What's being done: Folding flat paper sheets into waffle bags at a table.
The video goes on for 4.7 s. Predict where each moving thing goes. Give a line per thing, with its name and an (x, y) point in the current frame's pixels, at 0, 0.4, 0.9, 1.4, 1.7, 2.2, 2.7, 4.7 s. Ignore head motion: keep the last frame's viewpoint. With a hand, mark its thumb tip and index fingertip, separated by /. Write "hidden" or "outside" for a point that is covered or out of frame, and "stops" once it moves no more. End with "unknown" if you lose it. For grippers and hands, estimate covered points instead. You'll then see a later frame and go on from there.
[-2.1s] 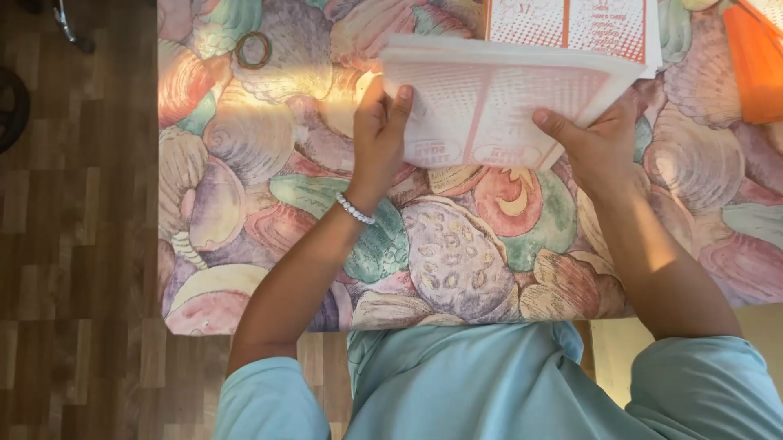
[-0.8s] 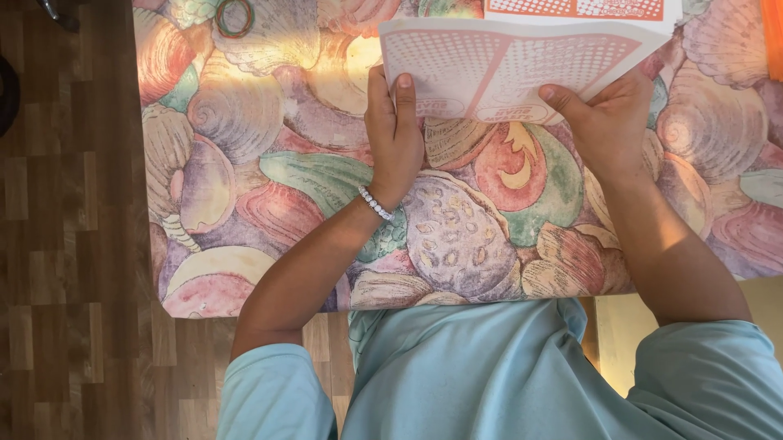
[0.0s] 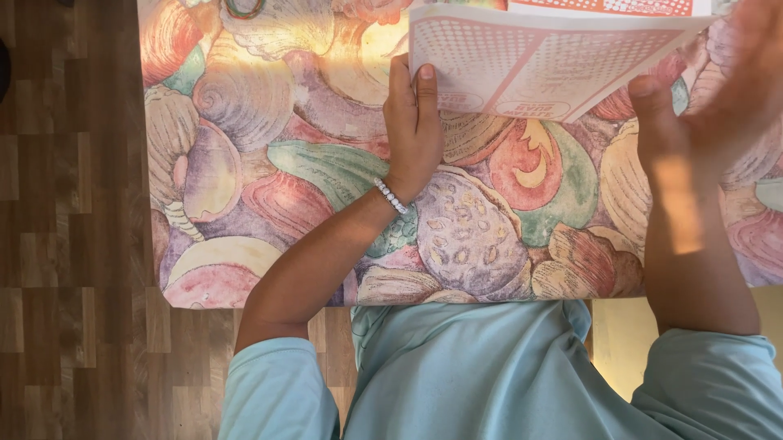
bundle of printed Waffle Haus paper sheets: (524, 64) (520, 66) (503, 189) (489, 178) (490, 175) (481, 157) (496, 105) (514, 192)
left hand: (425, 71)/(432, 84) (425, 73)/(432, 88) (398, 126)/(393, 100) (417, 111)/(427, 110) (415, 109)/(421, 117) (442, 117)/(428, 90) (426, 105)/(426, 110) (410, 150)/(400, 118)
right hand: (644, 70)/(775, 3) (542, 2)/(559, 17) (487, 102)/(494, 112) (472, 113)/(472, 110) (474, 110)/(475, 109) unknown

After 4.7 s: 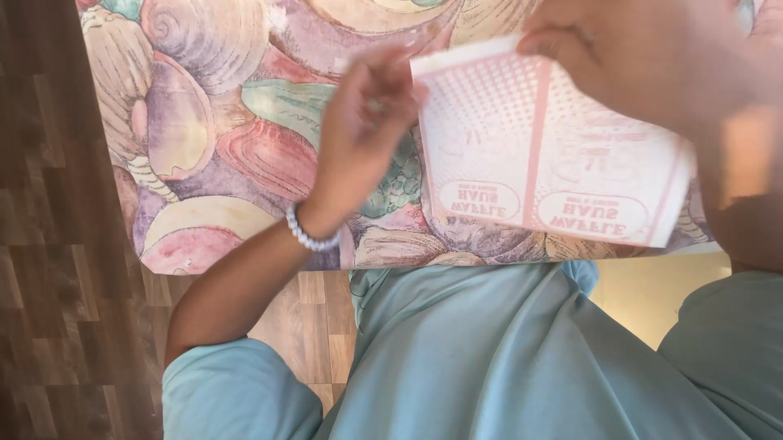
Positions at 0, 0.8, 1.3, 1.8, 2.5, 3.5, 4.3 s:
bundle of printed Waffle Haus paper sheets: (541, 144) (511, 133) (511, 132) (508, 131) (508, 136) (508, 132) (516, 135)
left hand: (424, 93)/(410, 50) (436, 60)/(436, 66) (436, 59)/(434, 66) (418, 56)/(446, 49) (452, 63)/(444, 52) (437, 60)/(423, 73) (462, 102)/(490, 49)
right hand: (541, 33)/(535, 44) (495, 56)/(503, 52) (508, 51)/(508, 48) (526, 45)/(496, 47) (501, 74)/(496, 69) (516, 64)/(471, 63) (509, 71)/(515, 85)

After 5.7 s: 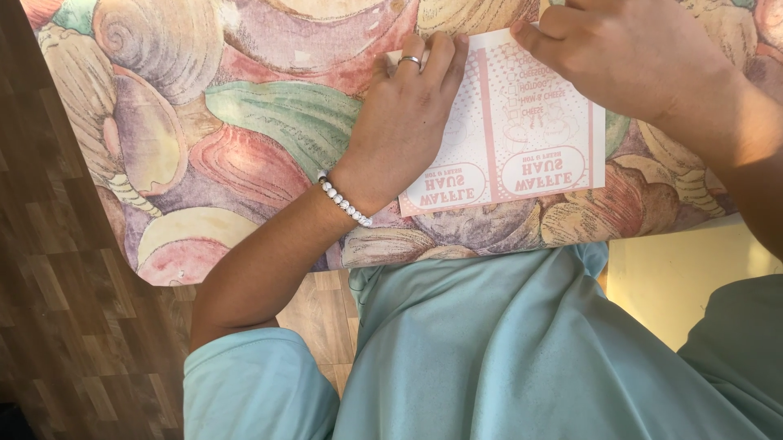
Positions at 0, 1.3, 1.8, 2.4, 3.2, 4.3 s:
left hand: (433, 89)/(459, 36) (451, 78)/(478, 31) (455, 72)/(498, 27) (459, 69)/(480, 27) (396, 86)/(424, 40) (513, 84)/(463, 33)
right hand: (558, 34)/(531, 30) (574, 26)/(554, 25) (575, 18)/(585, 34) (546, 38)/(541, 57) (542, 43)/(534, 56) (618, 25)/(594, 28)

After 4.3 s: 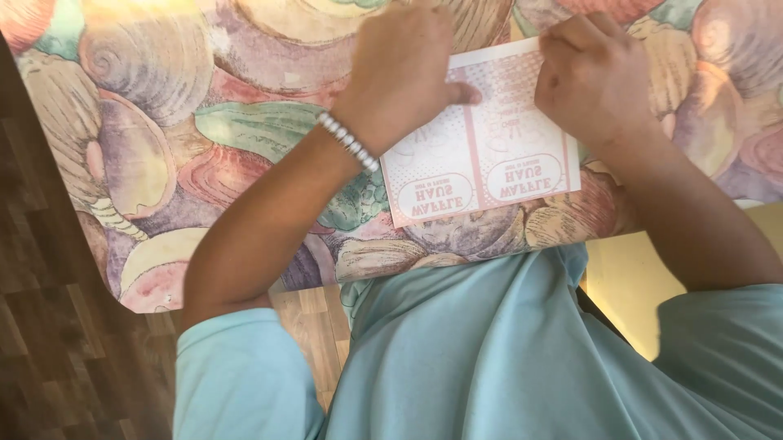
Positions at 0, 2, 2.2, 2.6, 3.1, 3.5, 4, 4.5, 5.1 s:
bundle of printed Waffle Haus paper sheets: (472, 132) (541, 134) (527, 157) (476, 143) (478, 144) (479, 145) (474, 143) stops
left hand: (483, 104)/(436, 59) (497, 139)/(469, 163) (443, 145)/(422, 96) (398, 91)/(390, 74) (400, 92)/(395, 59) (402, 92)/(396, 52) (400, 90)/(393, 53) stops
right hand: (571, 51)/(551, 54) outside (445, 13)/(443, 24) (399, 43)/(405, 44) (402, 42)/(406, 45) (405, 43)/(408, 47) (434, 48)/(438, 62) (460, 58)/(461, 75) (452, 61)/(438, 69)

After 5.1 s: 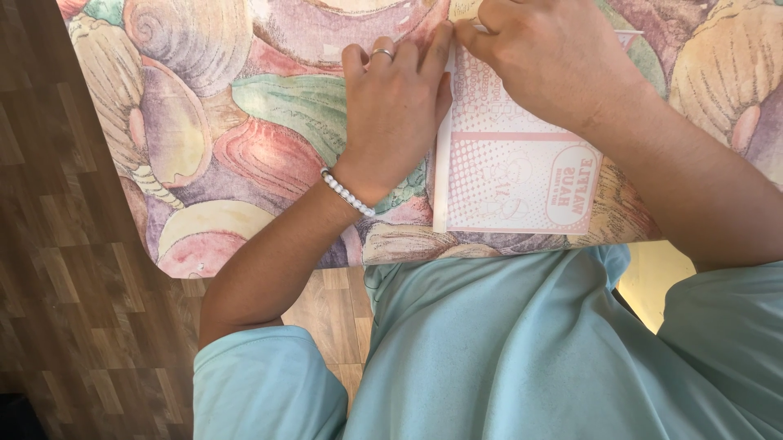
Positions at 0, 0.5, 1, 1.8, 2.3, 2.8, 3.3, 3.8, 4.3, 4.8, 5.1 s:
left hand: (446, 65)/(443, 26) (453, 73)/(491, 11) (459, 69)/(485, 24) (462, 71)/(484, 24) (457, 73)/(481, 25) (461, 79)/(494, 29) (465, 82)/(506, 28) (460, 85)/(513, 30) (477, 80)/(504, 30) (474, 70)/(508, 24) (456, 60)/(478, 27)
right hand: (509, 38)/(492, 46) (527, 37)/(524, 56) (650, 17)/(634, 53) (662, 17)/(665, 58) (628, 15)/(640, 61) (639, 46)/(632, 64) (615, 47)/(598, 52) (614, 45)/(568, 29) (631, 47)/(617, 58) (605, 51)/(565, 16) (607, 59)/(581, 44)

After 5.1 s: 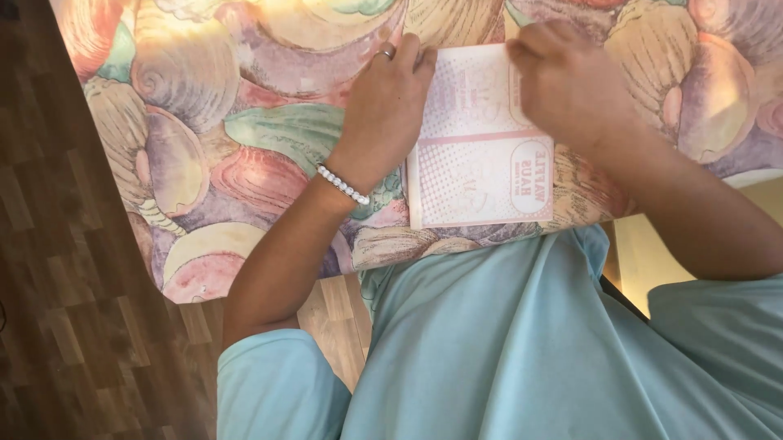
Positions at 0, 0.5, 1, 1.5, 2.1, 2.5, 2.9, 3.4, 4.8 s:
bundle of printed Waffle Haus paper sheets: (480, 136) (481, 138) (484, 144) (542, 47) (536, 39) (538, 45) (526, 100) (522, 42) (537, 6)
left hand: (413, 81)/(427, 52) (436, 92)/(433, 53) (454, 111)/(433, 69) (460, 55)/(455, 14) (470, 66)/(478, 40) (451, 59)/(468, 35) (437, 49)/(455, 42) (426, 29)/outside outside
right hand: (539, 66)/(516, 57) (501, 70)/(481, 61) (560, 71)/(583, 2) (561, 49)/(583, 25) (557, 38)/outside (558, 48)/(586, 4) (576, 45)/(573, 34) (616, 69)/outside outside

